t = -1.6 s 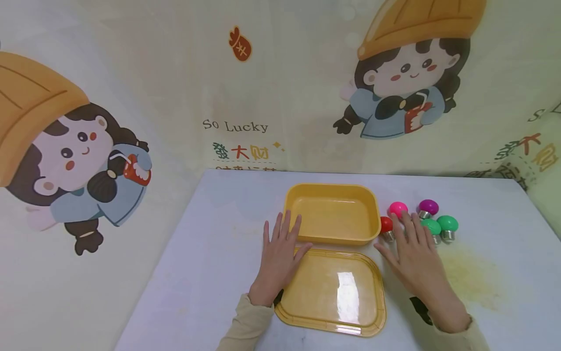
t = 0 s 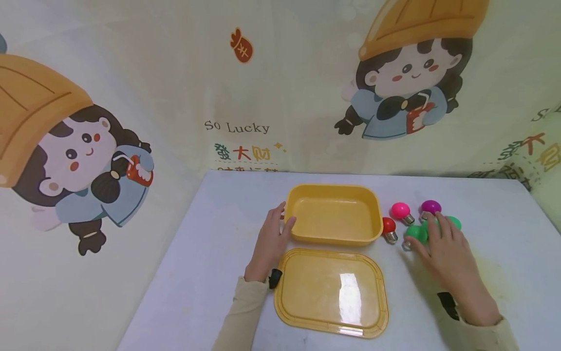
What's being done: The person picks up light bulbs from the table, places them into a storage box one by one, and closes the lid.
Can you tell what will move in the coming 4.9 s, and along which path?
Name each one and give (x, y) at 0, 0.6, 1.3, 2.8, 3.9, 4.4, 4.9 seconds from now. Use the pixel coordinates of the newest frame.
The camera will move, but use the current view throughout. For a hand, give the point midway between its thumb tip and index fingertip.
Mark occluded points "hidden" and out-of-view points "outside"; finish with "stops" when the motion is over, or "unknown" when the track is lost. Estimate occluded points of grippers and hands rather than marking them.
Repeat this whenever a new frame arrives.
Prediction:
green light bulb: (455, 224) (455, 224) (455, 224) (447, 225) (451, 220) (439, 210) (417, 207)
right hand: (420, 228) (434, 226) (442, 225) (453, 228) (454, 223) (441, 215) (417, 211)

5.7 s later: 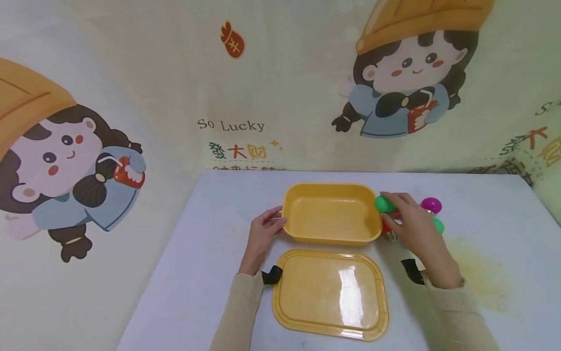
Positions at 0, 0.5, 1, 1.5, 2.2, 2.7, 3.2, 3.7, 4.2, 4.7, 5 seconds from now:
green light bulb: (386, 205) (366, 205) (353, 202) (342, 199) (325, 197) (315, 196) (309, 199) (307, 203) (304, 204) (301, 205) (297, 207)
right hand: (384, 207) (365, 206) (351, 203) (339, 200) (322, 200) (311, 199) (305, 201) (303, 204) (301, 205) (300, 197) (305, 196)

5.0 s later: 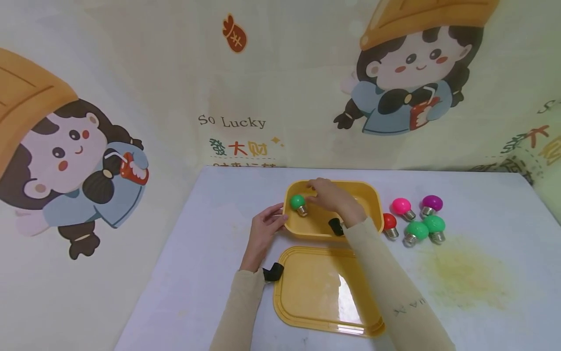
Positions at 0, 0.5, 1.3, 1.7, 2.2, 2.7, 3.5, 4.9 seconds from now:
red light bulb: (389, 224) (389, 224) (389, 224) (389, 224) (389, 224) (389, 224) (391, 223) (397, 214)
right hand: (306, 194) (320, 194) (339, 200) (351, 203) (367, 208) (380, 214) (388, 224) (394, 218)

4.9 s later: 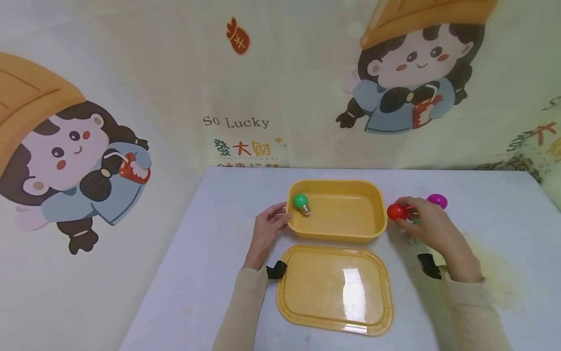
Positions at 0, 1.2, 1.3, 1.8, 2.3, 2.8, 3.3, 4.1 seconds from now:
red light bulb: (399, 212) (381, 198) (376, 197) (356, 196) (340, 194) (329, 193) (322, 197) (316, 200)
right hand: (397, 216) (380, 202) (374, 201) (355, 200) (339, 197) (327, 196) (320, 199) (314, 198)

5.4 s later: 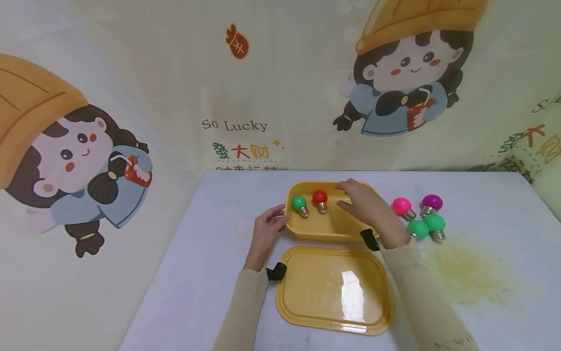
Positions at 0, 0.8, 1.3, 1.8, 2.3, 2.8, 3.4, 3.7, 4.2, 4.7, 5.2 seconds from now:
green light bulb: (417, 230) (417, 230) (417, 230) (417, 230) (414, 229) (413, 229) (413, 226) (411, 221) (401, 215) (387, 210) (370, 212)
right hand: (338, 198) (376, 210) (401, 216) (412, 223) (413, 229) (411, 230) (411, 227) (408, 224) (399, 216) (385, 211) (368, 213)

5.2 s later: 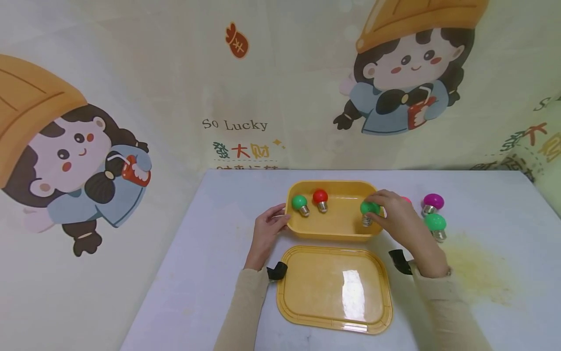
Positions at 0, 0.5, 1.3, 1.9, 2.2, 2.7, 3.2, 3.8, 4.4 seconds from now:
green light bulb: (370, 212) (355, 213) (338, 218) (327, 221) (327, 222) (325, 222) (315, 225) stops
right hand: (369, 212) (354, 215) (335, 221) (325, 225) (324, 227) (325, 221) (342, 213) (370, 207) (390, 207)

